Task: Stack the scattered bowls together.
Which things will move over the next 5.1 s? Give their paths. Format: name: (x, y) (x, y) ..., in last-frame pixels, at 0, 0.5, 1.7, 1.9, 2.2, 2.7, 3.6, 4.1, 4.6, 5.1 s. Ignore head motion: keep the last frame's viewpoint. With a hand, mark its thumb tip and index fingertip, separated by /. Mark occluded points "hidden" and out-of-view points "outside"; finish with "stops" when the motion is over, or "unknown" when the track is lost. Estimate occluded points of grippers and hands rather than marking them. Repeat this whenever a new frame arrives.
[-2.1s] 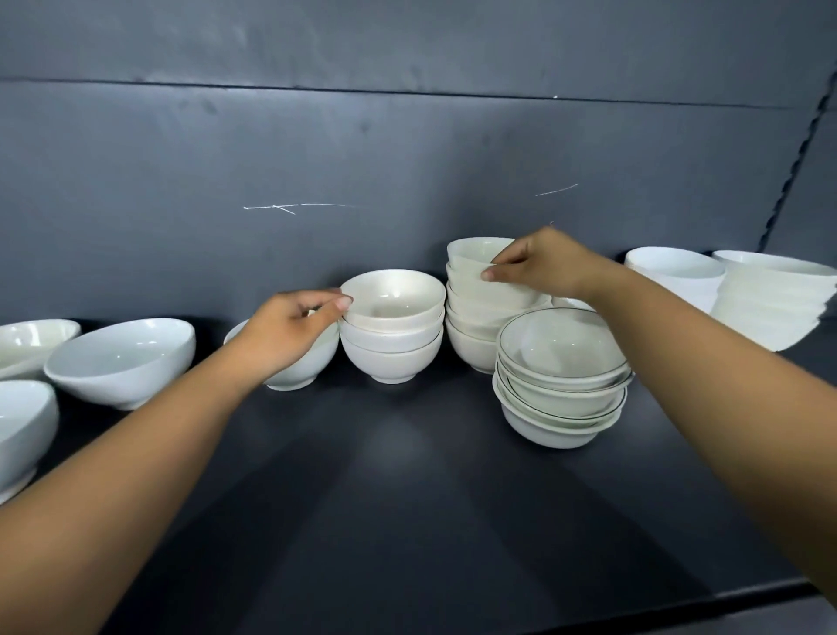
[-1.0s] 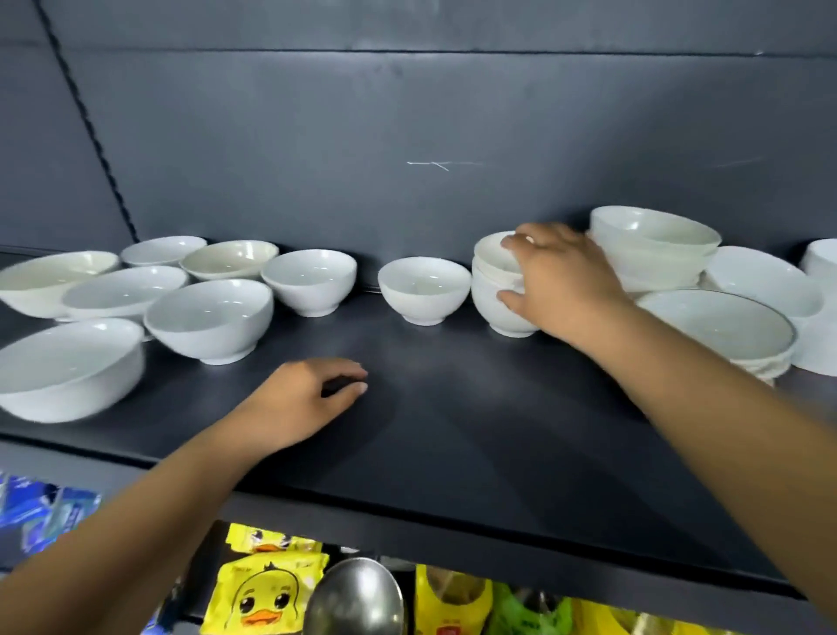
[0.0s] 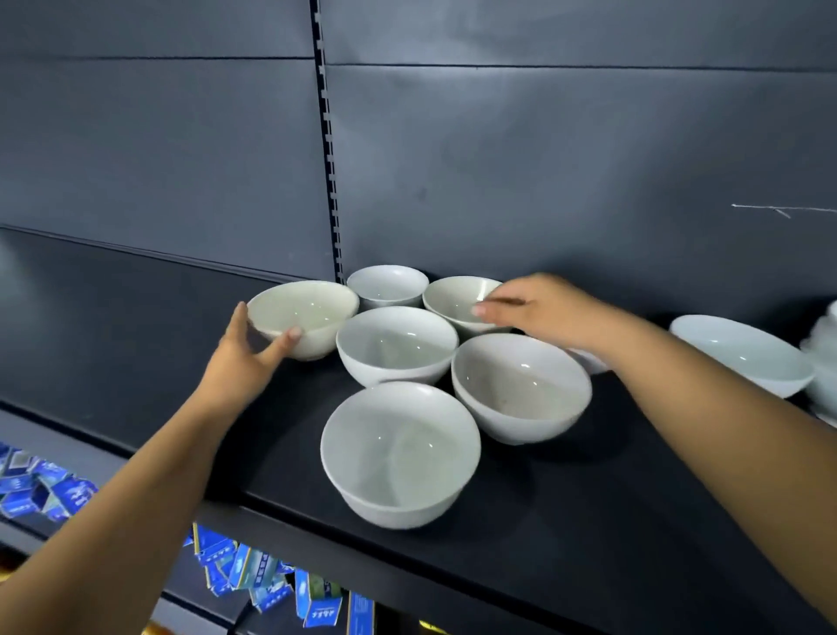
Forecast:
cream ceramic bowl: (460, 301) (465, 305) (580, 223) outside hidden hidden outside outside outside outside
left hand: (307, 321)/(273, 310) (308, 336)/(255, 305) (831, 270)/(512, 175) unknown
right hand: (465, 308)/(485, 324) (460, 330)/(460, 335) outside/(685, 176) unknown

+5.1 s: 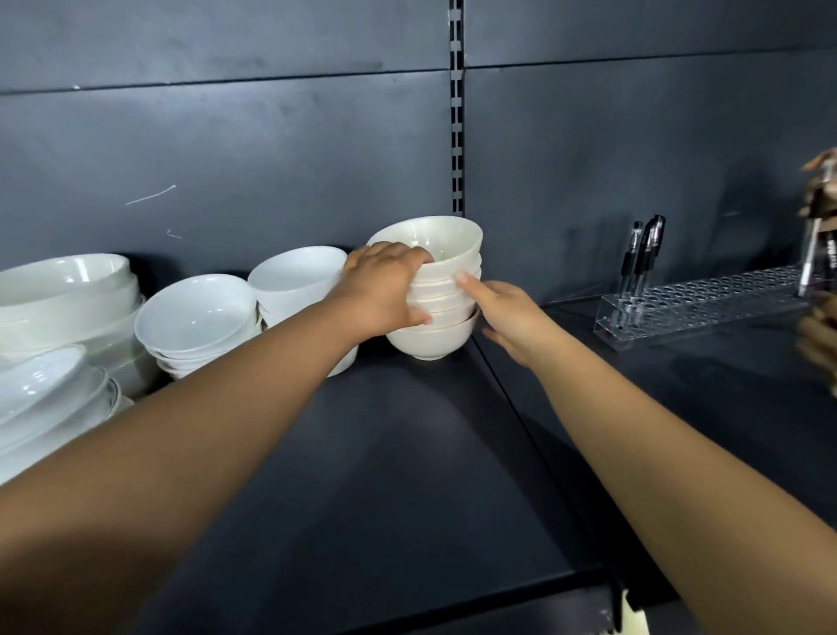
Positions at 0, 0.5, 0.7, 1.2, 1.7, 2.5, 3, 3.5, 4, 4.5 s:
left hand: (434, 309)/(430, 252) (216, 457)/(238, 420) outside unknown
right hand: (455, 272)/(453, 291) (307, 420)/(320, 394) (60, 613)/(93, 523) unknown

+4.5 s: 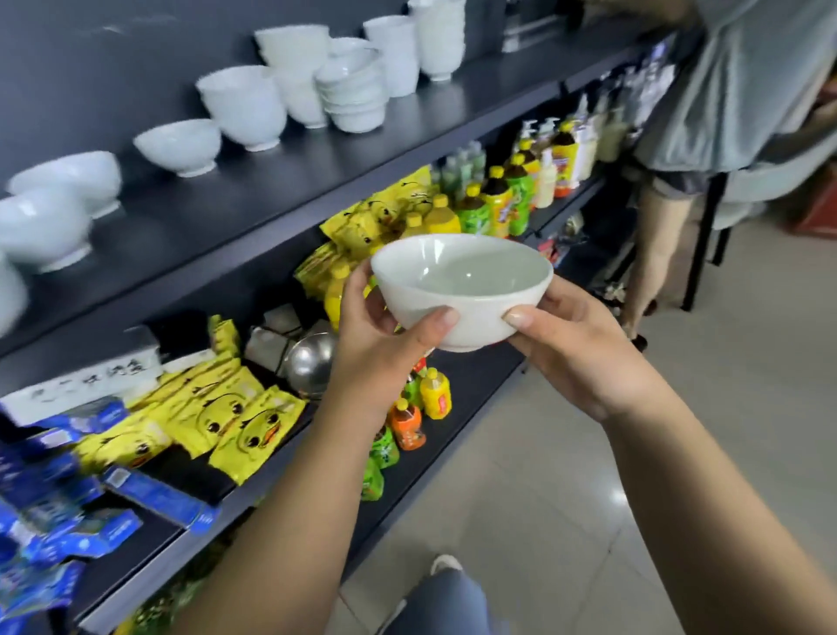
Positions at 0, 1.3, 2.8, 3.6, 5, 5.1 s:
cream ceramic bowl: (462, 289) (598, 36) outside outside hidden hidden
left hand: (471, 333)/(397, 252) (628, 18)/(577, 27) outside (453, 4)/outside (437, 136)/(430, 146) (430, 164)/(432, 160)
right hand: (514, 309)/(482, 264) (635, 21)/(605, 25) outside outside (439, 102)/(426, 119) (428, 119)/(414, 136)

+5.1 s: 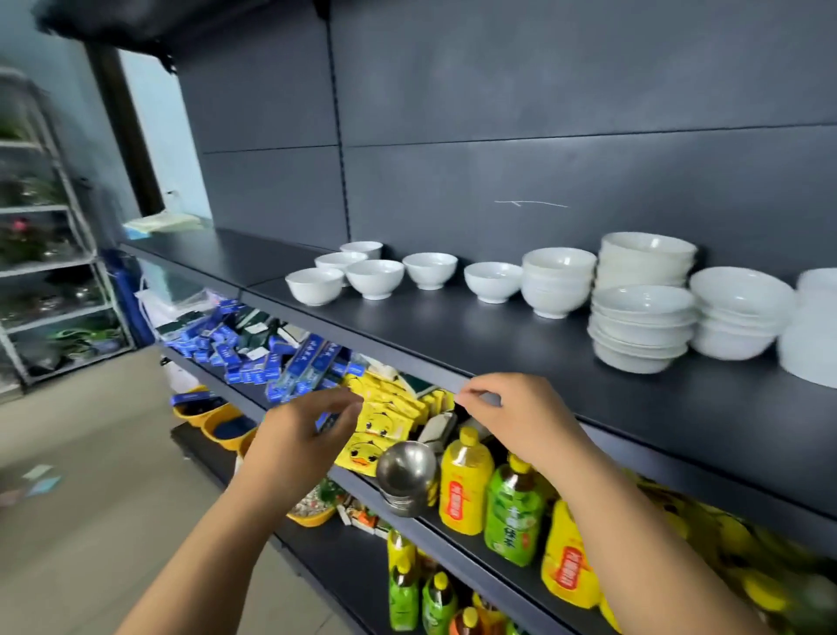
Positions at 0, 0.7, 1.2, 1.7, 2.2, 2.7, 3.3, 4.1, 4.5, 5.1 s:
white flared-rim bowl: (315, 285) (315, 285) (317, 282) (312, 279) (300, 261) (325, 218) (365, 207) (342, 219) (337, 231) (339, 235)
left hand: (359, 406)/(369, 408) (252, 324)/(260, 327) (281, 294)/(285, 290) (289, 298)/(297, 305) (277, 289)/(299, 294) (309, 243)/(315, 243) (350, 244)/(344, 246) (342, 256)/(339, 245) (333, 253)/(351, 241) (337, 251)/(351, 240)
right hand: (454, 389)/(454, 391) (312, 294)/(325, 293) (314, 297)/(328, 286) (306, 290)/(318, 288) (307, 260)/(309, 263) (332, 215)/(337, 217) (371, 203)/(379, 202) (342, 221)/(353, 220) (337, 237)/(346, 232) (339, 247)/(347, 242)

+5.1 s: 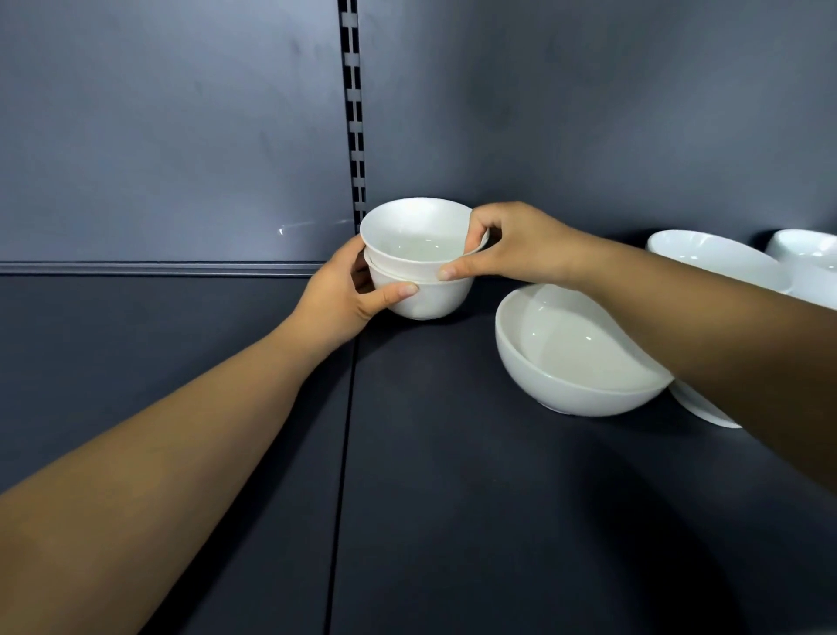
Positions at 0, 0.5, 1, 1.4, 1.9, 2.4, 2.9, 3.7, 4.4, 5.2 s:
white flared-rim bowl: (422, 238) (426, 243) (423, 243) (409, 225) (552, 86) outside outside outside outside outside
white flared-rim bowl: (422, 288) (424, 293) (418, 295) (408, 279) (517, 199) outside outside outside outside outside
left hand: (416, 288)/(396, 235) (424, 297)/(402, 235) (435, 307)/(401, 230) (423, 289)/(393, 213) (597, 218)/(507, 89) outside outside outside outside outside
right hand: (435, 274)/(471, 256) (446, 285)/(452, 257) (439, 280)/(445, 229) (431, 264)/(433, 218) (591, 142)/(603, 69) outside outside outside outside outside

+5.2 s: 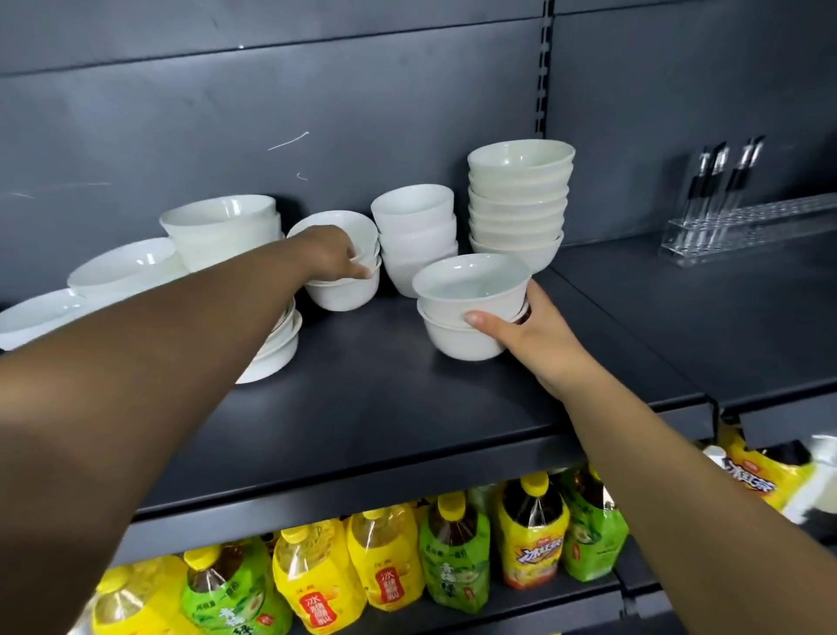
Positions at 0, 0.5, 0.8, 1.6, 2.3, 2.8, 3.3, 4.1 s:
white flared-rim bowl: (472, 288) (471, 288) (471, 288) (471, 286) (395, 212) (314, 166) (318, 199) (316, 205)
white flared-rim bowl: (471, 334) (471, 335) (470, 334) (467, 334) (390, 266) (309, 206) (312, 235) (317, 236)
white flared-rim bowl: (339, 238) (330, 236) (331, 228) (332, 245) (302, 241) stops
left hand: (373, 266)/(345, 256) (343, 222)/(337, 219) (343, 214)/(338, 210) (370, 237)/(359, 221) (398, 270)/(364, 203) (300, 211)/(307, 164) (306, 237)/(309, 190) (232, 145)/(226, 95)
right hand: (461, 315)/(483, 267) (463, 315)/(486, 266) (464, 314)/(485, 268) (463, 313)/(484, 265) (429, 264)/(420, 208) (331, 205)/(353, 107) (326, 233)/(346, 147) (283, 126)/(303, 101)

